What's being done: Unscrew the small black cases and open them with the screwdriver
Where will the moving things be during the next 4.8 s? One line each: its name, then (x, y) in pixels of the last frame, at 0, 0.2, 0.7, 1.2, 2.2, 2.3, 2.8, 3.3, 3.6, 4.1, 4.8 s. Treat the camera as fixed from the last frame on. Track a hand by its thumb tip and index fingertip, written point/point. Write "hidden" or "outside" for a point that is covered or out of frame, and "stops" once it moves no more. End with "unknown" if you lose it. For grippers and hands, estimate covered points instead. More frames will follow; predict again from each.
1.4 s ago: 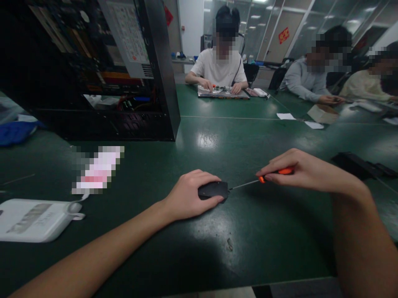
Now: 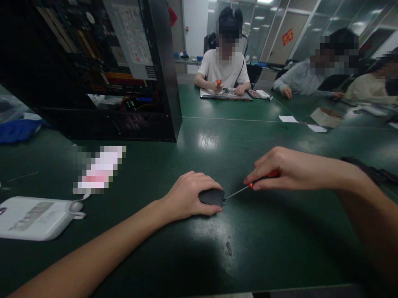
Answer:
orange and black screwdriver: (254, 184) (244, 198) (255, 199) (253, 210) (244, 204) (241, 201) (235, 193) (227, 188) (224, 183) (224, 186) (220, 189)
black case base with green circuit board: (211, 201) (211, 202) (211, 200) (211, 201) (208, 199) (210, 201) (208, 196) (209, 199) (205, 196) (213, 203) (214, 204)
flat black case lid: (211, 196) (211, 197) (210, 195) (210, 196) (206, 191) (208, 193) (206, 188) (208, 191) (204, 187) (212, 194) (213, 197)
left hand: (220, 211)/(222, 192) (222, 211)/(222, 193) (221, 210)/(223, 192) (221, 209)/(223, 192) (213, 209)/(217, 188) (213, 209)/(217, 188) (212, 202)/(215, 184) (212, 206)/(216, 186) (200, 202)/(206, 183) (208, 211)/(214, 189) (210, 215)/(215, 192)
right hand: (255, 192)/(245, 192) (260, 205)/(250, 206) (259, 204)/(253, 209) (271, 220)/(255, 211) (251, 215)/(240, 202) (248, 209)/(238, 198) (238, 199)/(231, 192) (229, 192)/(222, 188) (231, 191)/(220, 185) (234, 193)/(221, 187) (230, 195)/(216, 191)

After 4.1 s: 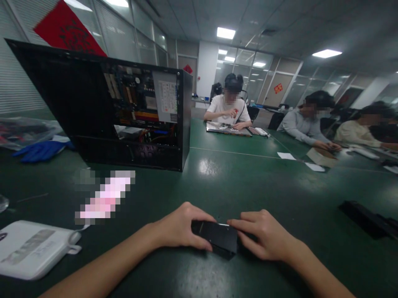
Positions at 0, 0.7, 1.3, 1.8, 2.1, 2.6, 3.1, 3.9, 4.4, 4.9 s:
orange and black screwdriver: (229, 226) (225, 229) (246, 217) (240, 209) (240, 211) (227, 206) (227, 206) (227, 206) (227, 206) (217, 265)
black case base with green circuit board: (217, 245) (218, 247) (215, 239) (216, 235) (216, 235) (216, 239) (325, 256) outside stops
flat black case lid: (216, 234) (218, 241) (217, 230) (201, 194) (202, 208) (202, 211) (200, 212) (232, 248) (252, 282) outside
left hand: (212, 255)/(218, 229) (213, 261)/(219, 232) (211, 242)/(216, 222) (203, 195)/(200, 207) (205, 202)/(201, 208) (199, 205)/(197, 204) (198, 204)/(196, 206) (219, 240)/(222, 238) (223, 259)/(226, 241) (223, 269)/(221, 254)
right hand: (239, 235)/(225, 227) (235, 237)/(220, 231) (250, 220)/(240, 217) (245, 216)/(235, 208) (244, 218)/(235, 209) (216, 258)/(213, 216) (325, 266)/(323, 232) (304, 243)/(290, 219) (254, 252)/(240, 255) outside

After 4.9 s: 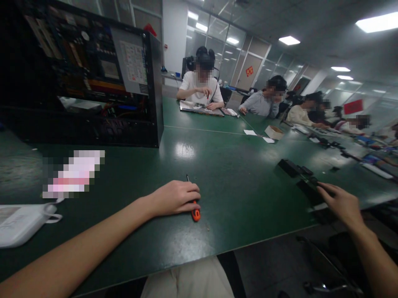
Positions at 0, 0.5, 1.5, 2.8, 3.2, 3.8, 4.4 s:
orange and black screwdriver: (195, 206) (195, 207) (195, 205) (195, 204) (201, 202) (188, 167) (197, 164)
small black plastic case: (288, 168) (288, 168) (288, 168) (288, 168) (288, 165) (233, 166) (198, 187)
left hand: (199, 207)/(198, 201) (199, 207)/(196, 202) (199, 206)/(197, 202) (192, 200)/(201, 201) (194, 199)/(201, 198) (185, 171)/(190, 166) (192, 178)/(195, 165)
right hand: (318, 188)/(316, 184) (312, 186)/(310, 184) (306, 180)/(305, 178) unknown

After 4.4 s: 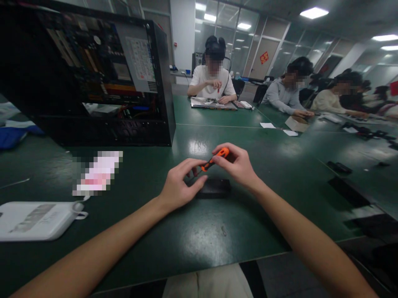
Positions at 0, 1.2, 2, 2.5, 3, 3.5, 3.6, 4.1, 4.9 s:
orange and black screwdriver: (210, 163) (235, 170) (234, 170) (223, 169) (212, 166) (211, 173) (211, 175) (218, 168) (216, 168)
left hand: (206, 179)/(208, 165) (207, 194)/(217, 182) (207, 195)/(216, 182) (206, 194)/(214, 184) (207, 194)/(212, 185) (206, 195)/(211, 186) (207, 195)/(211, 186) (207, 195)/(212, 185) (207, 195)/(213, 183)
right hand: (215, 158)/(216, 156) (240, 158)/(237, 160) (238, 159)/(235, 161) (219, 174)/(221, 174) (210, 173)/(214, 179) (211, 176)/(206, 182) (212, 179)/(204, 184) (213, 172)/(211, 178) (215, 172)/(210, 178)

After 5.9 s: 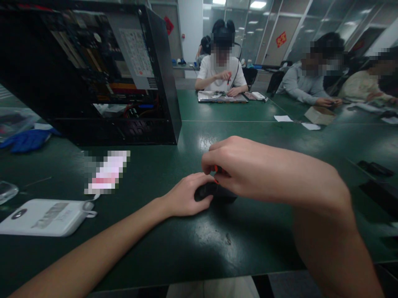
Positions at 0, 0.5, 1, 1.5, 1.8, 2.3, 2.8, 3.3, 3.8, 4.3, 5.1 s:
orange and black screwdriver: (216, 173) (238, 160) (237, 160) (235, 161) (234, 162) (233, 161) (233, 163) (232, 166) (231, 165) (233, 165) (238, 164)
right hand: (218, 174)/(219, 182) (236, 160)/(236, 163) (237, 161)/(234, 164) (231, 157)/(230, 163) (233, 160)/(229, 162) (234, 158)/(223, 162) (233, 162)/(219, 162) (229, 160)/(223, 164) (227, 161)/(225, 165) (233, 164)/(223, 168) (242, 164)/(230, 165)

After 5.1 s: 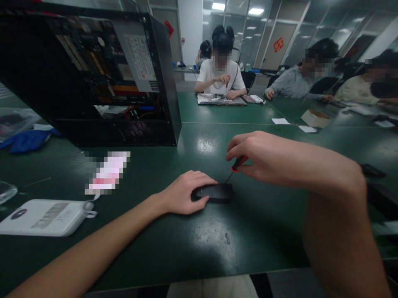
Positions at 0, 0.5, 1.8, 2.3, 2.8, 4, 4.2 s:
orange and black screwdriver: (237, 165) (262, 170) (257, 172) (248, 181) (241, 184) (243, 179) (238, 180)
small black plastic case: (213, 193) (219, 191) (218, 192) (218, 192) (216, 191) (213, 181) (213, 179)
left hand: (207, 199)/(219, 185) (228, 202)/(229, 184) (229, 201)/(231, 185) (229, 200)/(230, 186) (223, 200)/(226, 185) (217, 187)/(215, 175) (216, 186)/(214, 174)
right hand: (241, 165)/(230, 165) (262, 171)/(257, 173) (258, 173)/(252, 174) (248, 187)/(241, 185) (242, 192)/(237, 192) (240, 187)/(242, 189) (234, 188)/(237, 190)

